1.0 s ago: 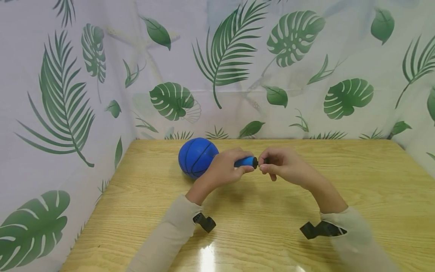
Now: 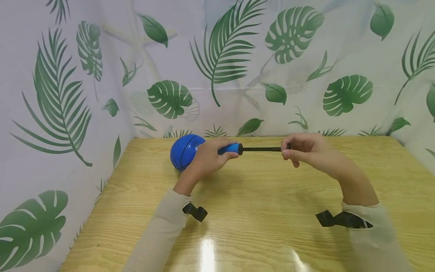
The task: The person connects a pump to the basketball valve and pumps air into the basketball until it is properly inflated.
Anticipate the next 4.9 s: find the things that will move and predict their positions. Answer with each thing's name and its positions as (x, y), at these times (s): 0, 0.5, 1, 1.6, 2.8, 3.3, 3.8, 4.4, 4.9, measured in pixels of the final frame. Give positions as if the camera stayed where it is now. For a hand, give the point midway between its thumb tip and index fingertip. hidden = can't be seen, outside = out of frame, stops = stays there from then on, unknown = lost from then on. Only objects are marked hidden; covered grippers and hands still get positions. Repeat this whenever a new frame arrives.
small blue basketball: (188, 153) (190, 154) (195, 156) (197, 156) (194, 155) (199, 157) (198, 157) (197, 156) (193, 156)
blue and black hand pump: (235, 149) (238, 152) (245, 158) (248, 160) (240, 153) (248, 158) (247, 158) (245, 156) (241, 152)
left hand: (244, 148) (247, 150) (255, 157) (256, 158) (250, 151) (256, 157) (256, 157) (254, 154) (249, 150)
right hand: (283, 154) (280, 154) (265, 162) (261, 164) (277, 152) (262, 160) (260, 161) (269, 158) (287, 148)

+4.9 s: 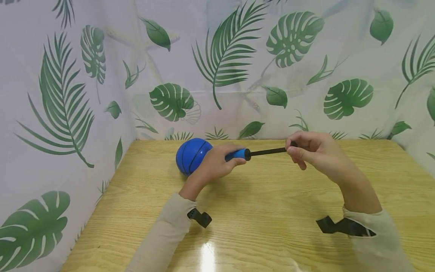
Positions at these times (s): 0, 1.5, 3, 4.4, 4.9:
left hand: (250, 152) (257, 159) (248, 151) stops
right hand: (288, 150) (261, 162) (274, 154) (275, 153) (282, 149)

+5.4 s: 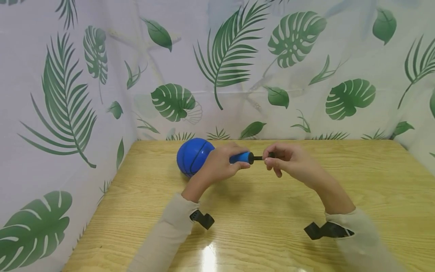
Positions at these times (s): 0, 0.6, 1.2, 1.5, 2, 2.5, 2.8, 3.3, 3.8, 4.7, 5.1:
right hand: (268, 159) (262, 164) (277, 156) (286, 152) (284, 152) (270, 158) (262, 162) (261, 164) (263, 163) (283, 152) (283, 151)

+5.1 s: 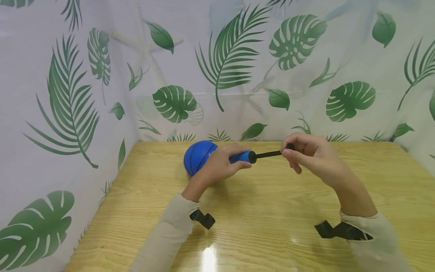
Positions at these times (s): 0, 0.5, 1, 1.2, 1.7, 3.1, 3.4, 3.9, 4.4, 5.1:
right hand: (284, 152) (266, 160) (263, 162) (266, 161) (287, 152) (263, 161) (271, 157) (282, 152) (272, 156) (266, 160)

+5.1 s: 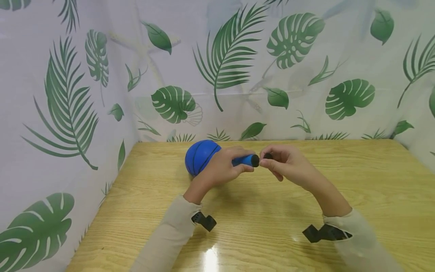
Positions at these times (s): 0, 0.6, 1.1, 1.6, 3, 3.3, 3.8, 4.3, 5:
small blue basketball: (203, 159) (197, 159) (199, 160) (202, 161) (198, 160) (200, 161) (202, 161) (194, 158) (197, 160)
blue and black hand pump: (249, 160) (242, 154) (245, 157) (248, 160) (244, 156) (249, 159) (249, 158) (239, 151) (245, 158)
left hand: (258, 159) (251, 152) (255, 156) (258, 161) (255, 155) (258, 158) (258, 158) (249, 150) (255, 156)
right hand: (265, 160) (283, 150) (275, 153) (263, 159) (273, 152) (265, 157) (266, 157) (287, 148) (264, 158)

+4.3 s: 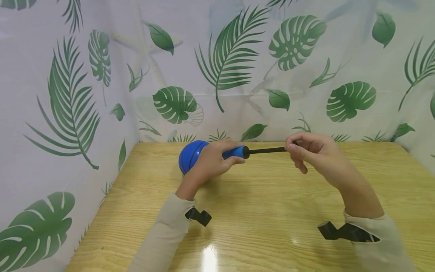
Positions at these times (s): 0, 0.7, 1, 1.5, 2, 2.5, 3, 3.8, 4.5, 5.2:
blue and black hand pump: (240, 152) (246, 159) (249, 162) (249, 161) (235, 150) (240, 155) (246, 161) (236, 152) (245, 161) (236, 151)
left hand: (250, 151) (256, 158) (259, 160) (257, 159) (245, 149) (250, 154) (255, 160) (246, 151) (255, 160) (247, 151)
right hand: (289, 150) (265, 159) (261, 162) (265, 161) (283, 151) (269, 158) (259, 163) (283, 153) (260, 163) (282, 148)

